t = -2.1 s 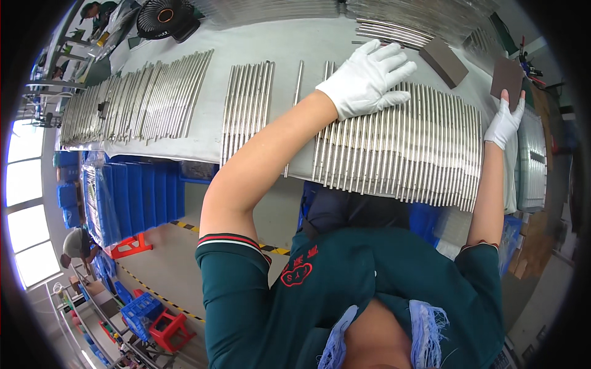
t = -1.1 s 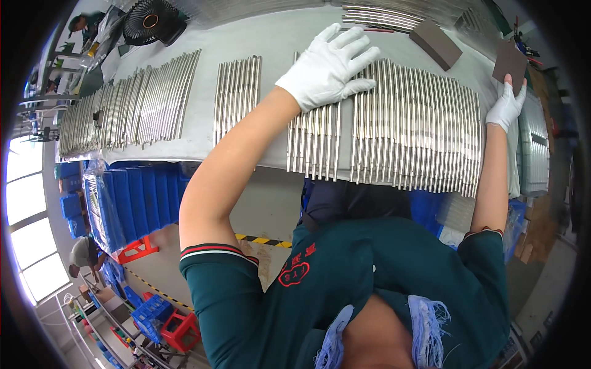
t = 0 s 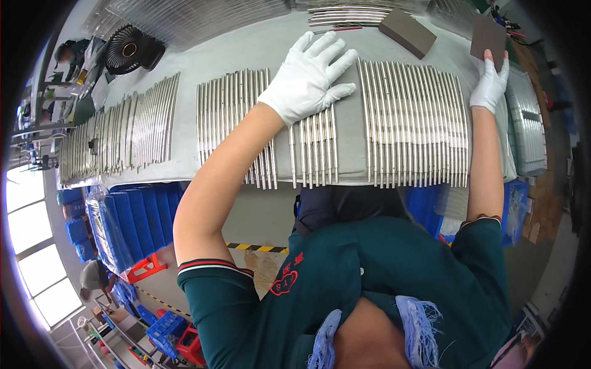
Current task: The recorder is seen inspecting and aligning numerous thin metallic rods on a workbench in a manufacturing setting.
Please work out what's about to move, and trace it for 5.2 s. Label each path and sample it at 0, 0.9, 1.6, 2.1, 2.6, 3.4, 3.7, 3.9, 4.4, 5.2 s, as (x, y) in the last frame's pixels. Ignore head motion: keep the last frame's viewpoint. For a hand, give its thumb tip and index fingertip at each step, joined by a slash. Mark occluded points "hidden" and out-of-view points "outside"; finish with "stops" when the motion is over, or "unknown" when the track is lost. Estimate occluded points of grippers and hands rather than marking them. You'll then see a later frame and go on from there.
brown sanding block: (488, 40) (512, 42) (499, 41) (491, 41) hidden hidden hidden hidden hidden (491, 46)
row of shiny metal rods: (360, 125) (388, 127) (346, 134) (370, 135) (330, 122) (334, 126) (321, 120) (329, 120) stops
left hand: (354, 88)/(353, 51) (405, 92)/(409, 52) (383, 96)/(384, 59) (428, 107)/(430, 70) (441, 114)/(447, 79) (426, 109)/(428, 75) (455, 113)/(458, 84) (446, 112)/(450, 83) (463, 118)/(465, 88) (437, 208)/(451, 166)
right hand: (487, 49)/(502, 50) (510, 45)/(526, 52) (498, 49)/(504, 45) (499, 43)/(500, 38) (504, 46)/(506, 41) (502, 46)/(504, 41) (500, 45)/(501, 38) (500, 45)/(502, 40) (506, 50)/(509, 46) (498, 44)/(506, 44)

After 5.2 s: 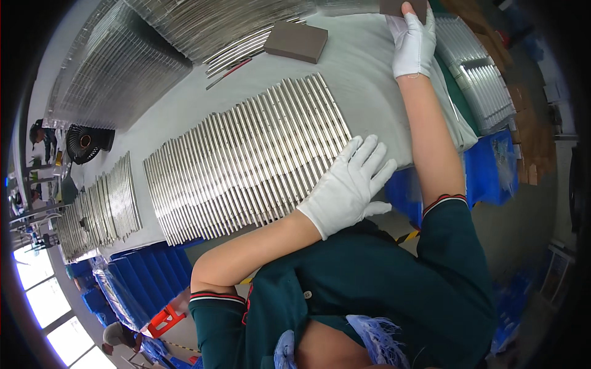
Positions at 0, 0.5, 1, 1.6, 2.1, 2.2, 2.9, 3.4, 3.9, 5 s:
brown sanding block: (402, 7) (394, 3) (367, 7) (357, 78) (353, 102) (361, 101) (268, 80) (283, 50) (338, 118) (267, 81)
left hand: (387, 208)/(390, 161) (369, 201)/(365, 155) (363, 186)/(361, 148) (362, 188)/(364, 154) (375, 193)/(367, 165) (376, 193)/(368, 165) (375, 194)/(370, 161) (355, 189)/(359, 157) (370, 198)/(366, 170) (369, 197)/(365, 163)
right hand: (406, 1)/outside (396, 1)/outside (371, 16)/outside (369, 96)/(369, 53) (373, 115)/(350, 81) (376, 113)/(354, 79) (280, 83)/(263, 51) (302, 66)/(290, 24) (365, 121)/(336, 91) (279, 83)/(260, 53)

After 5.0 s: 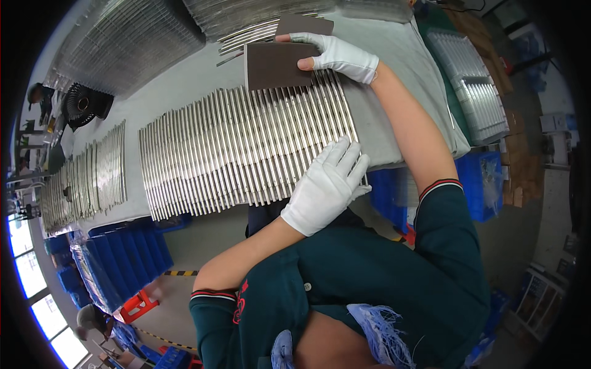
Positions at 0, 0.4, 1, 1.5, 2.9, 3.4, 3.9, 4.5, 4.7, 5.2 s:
brown sanding block: (280, 65) (309, 10) (361, 4) (360, 5) (355, 5) outside outside (345, 1) (309, 20) (282, 117)
row of shiny metal rods: (248, 147) (252, 143) (254, 141) (252, 142) (239, 146) (232, 148) (228, 149) (225, 149) (224, 150) (220, 152)
left hand: (363, 190)/(363, 156) (348, 199)/(337, 148) (379, 216)/(393, 163) (364, 215)/(370, 162) (329, 216)/(330, 159) (365, 216)/(382, 167) (323, 208)/(314, 153) (304, 188)/(302, 158) (307, 193)/(306, 166) (319, 201)/(315, 172)
right hand: (292, 67)/(276, 39) (324, 13)/outside outside outside (363, 3)/outside (376, 9)/(365, 2) (375, 10)/(365, 2) (359, 11)/outside (332, 35)/(328, 7) (317, 119)/(281, 97)

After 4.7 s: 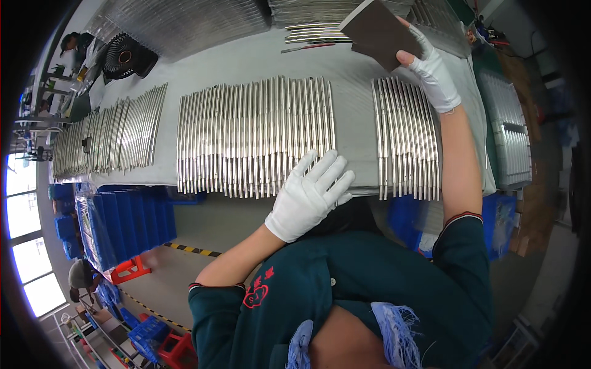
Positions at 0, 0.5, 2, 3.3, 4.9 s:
brown sanding block: (380, 33) (338, 119) (439, 21) (449, 26) (454, 26)
row of shiny metal rods: (271, 137) (267, 139) (278, 138) (263, 138) (286, 140)
left hand: (343, 198)/(349, 172) (355, 208)/(359, 180) (353, 222)/(365, 173) (319, 218)/(321, 163) (338, 223)/(352, 184)
right hand: (400, 53)/(398, 25) (371, 130)/(343, 100) (438, 34)/(446, 20) (444, 40)/(466, 34) (462, 42)/(461, 32)

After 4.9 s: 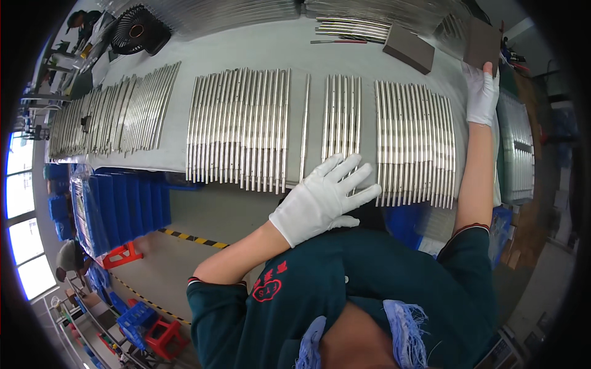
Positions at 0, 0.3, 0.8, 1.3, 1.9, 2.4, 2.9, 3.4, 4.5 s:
brown sanding block: (482, 45) (487, 48) (485, 49) (483, 51) (476, 49) (412, 102) (411, 124) (481, 69) (474, 75)
row of shiny metal rods: (309, 134) (310, 132) (310, 132) (349, 140) (380, 140) (381, 143) (381, 144) (379, 141) (384, 137)
left hand: (354, 223)/(373, 186) (329, 220)/(339, 176) (353, 229)/(375, 189) (345, 215)/(330, 137) (378, 210)/(394, 169) (378, 209)/(389, 178) (388, 217)/(394, 182) (381, 211)/(389, 176) (380, 204)/(397, 163)
right hand: (488, 62)/(486, 52) (495, 69)/(487, 58) (491, 69)/(483, 59) (488, 69)/(481, 59) (481, 64)/(478, 51) (426, 122)/(421, 83) (427, 140)/(415, 104) (478, 89)/(496, 72) (474, 94)/(493, 80)

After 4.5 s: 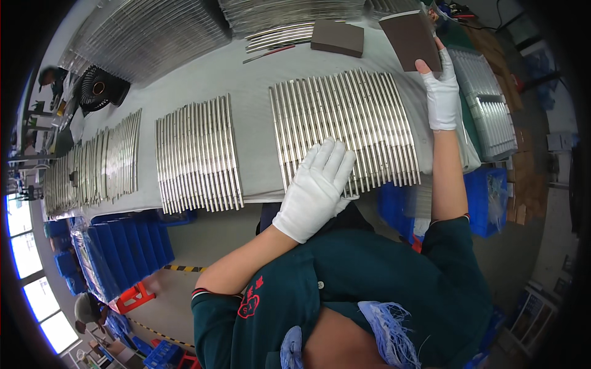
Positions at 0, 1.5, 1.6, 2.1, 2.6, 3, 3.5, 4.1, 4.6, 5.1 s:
brown sanding block: (411, 41) (425, 22) (433, 16) (431, 24) (415, 20) (417, 22) (426, 27) stops
row of shiny metal rods: (332, 131) (329, 134) (332, 133) (336, 137) (344, 134) (223, 153) (250, 142) (240, 144) (268, 140) (301, 136)
left hand: (347, 197)/(350, 153) (356, 206)/(353, 166) (358, 209)/(355, 165) (305, 150)/(269, 121) (332, 149)/(302, 117) (265, 215)/(235, 161) (305, 230)/(294, 174) (289, 228)/(271, 175) (300, 181)/(265, 136) (294, 205)/(261, 143)
right hand: (416, 59)/(434, 38) (431, 40)/(444, 20) (434, 26)/(447, 11) (432, 31)/(445, 24) (417, 32)/(430, 23) (417, 33)/(435, 25) (425, 36)/(442, 29) stops

